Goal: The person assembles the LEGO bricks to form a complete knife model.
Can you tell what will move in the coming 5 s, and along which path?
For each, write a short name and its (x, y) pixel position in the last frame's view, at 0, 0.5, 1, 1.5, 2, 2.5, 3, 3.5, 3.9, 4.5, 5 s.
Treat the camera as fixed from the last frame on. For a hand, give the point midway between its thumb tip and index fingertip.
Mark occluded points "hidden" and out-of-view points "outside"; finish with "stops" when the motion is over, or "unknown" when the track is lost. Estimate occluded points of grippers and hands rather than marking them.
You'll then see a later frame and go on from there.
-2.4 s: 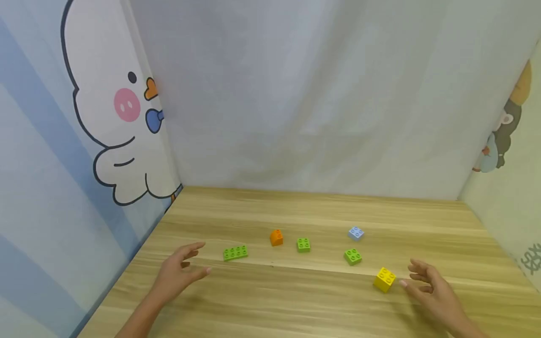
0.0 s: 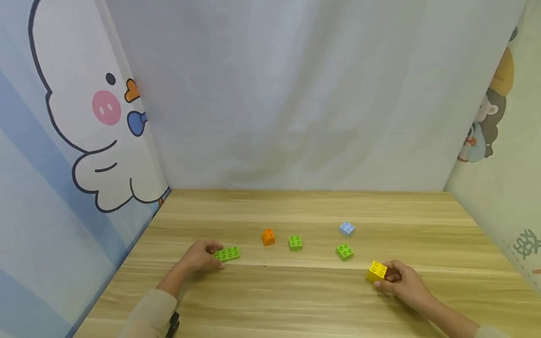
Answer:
long green LEGO plate: (227, 253) (228, 252) (233, 252) (238, 253) (249, 252) (261, 254) (274, 254) (279, 254) (286, 258) (293, 258) (299, 261)
yellow LEGO brick: (376, 272) (379, 272) (378, 276) (373, 271) (358, 271) (341, 271) (329, 267) (321, 263) (314, 265) (311, 270) (311, 271)
left hand: (223, 252) (224, 249) (229, 250) (234, 249) (243, 250) (254, 251) (266, 252) (272, 251) (278, 253) (284, 253) (290, 256)
right hand: (367, 270) (370, 270) (370, 274) (365, 268) (350, 268) (333, 267) (323, 262) (316, 258) (309, 260) (307, 265) (307, 265)

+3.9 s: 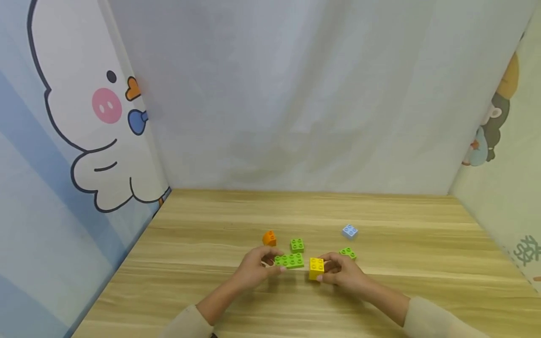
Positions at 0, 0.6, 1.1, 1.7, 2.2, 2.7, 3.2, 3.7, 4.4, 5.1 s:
long green LEGO plate: (289, 261) (295, 261) (301, 265) (306, 266) (310, 269) stops
yellow LEGO brick: (316, 269) (314, 274) (313, 275) (311, 276) stops
left hand: (281, 256) (286, 256) (292, 259) (297, 260) (301, 262) stops

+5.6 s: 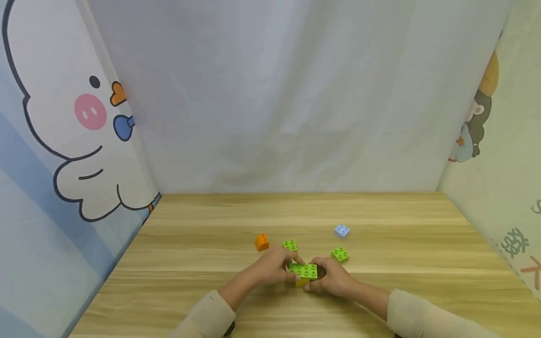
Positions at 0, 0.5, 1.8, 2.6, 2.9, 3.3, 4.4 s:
right hand: (300, 273) (305, 270) (325, 260) (339, 246) (337, 249) (335, 250) (333, 252)

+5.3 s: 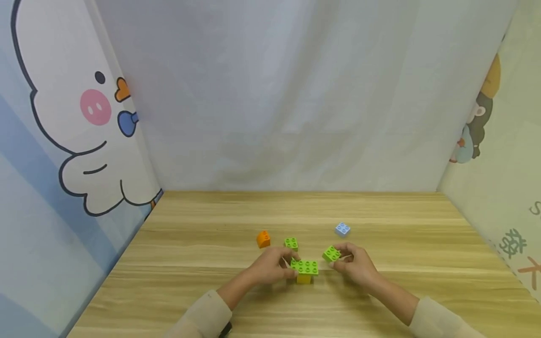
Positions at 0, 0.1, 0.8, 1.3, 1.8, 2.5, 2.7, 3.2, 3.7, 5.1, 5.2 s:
square green LEGO brick: (331, 254) (330, 255) (319, 257) (310, 258) (306, 260) (304, 263) stops
right hand: (325, 251) (324, 251) (314, 252) (307, 253) (303, 255) (299, 257) (299, 258) (299, 259) (298, 258) (317, 239) (319, 238)

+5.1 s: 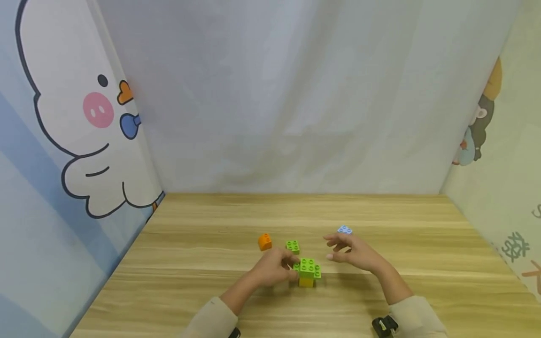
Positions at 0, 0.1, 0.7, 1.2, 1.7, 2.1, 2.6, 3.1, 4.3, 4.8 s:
right hand: (320, 242) (321, 241) (334, 232) (339, 225) (341, 221) (342, 222) (340, 226) (340, 229) (344, 224) (340, 227)

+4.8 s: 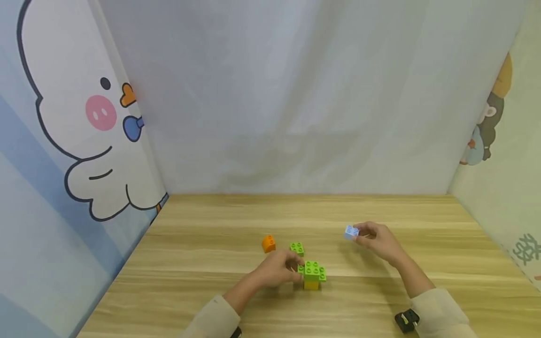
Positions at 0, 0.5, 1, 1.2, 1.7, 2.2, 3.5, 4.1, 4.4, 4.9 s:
light blue LEGO brick: (351, 233) (347, 237) (342, 241) (340, 241) (333, 247) (324, 252) (311, 264) stops
right hand: (345, 229) (341, 235) (337, 237) (335, 238) (327, 243) (319, 247) (306, 258) stops

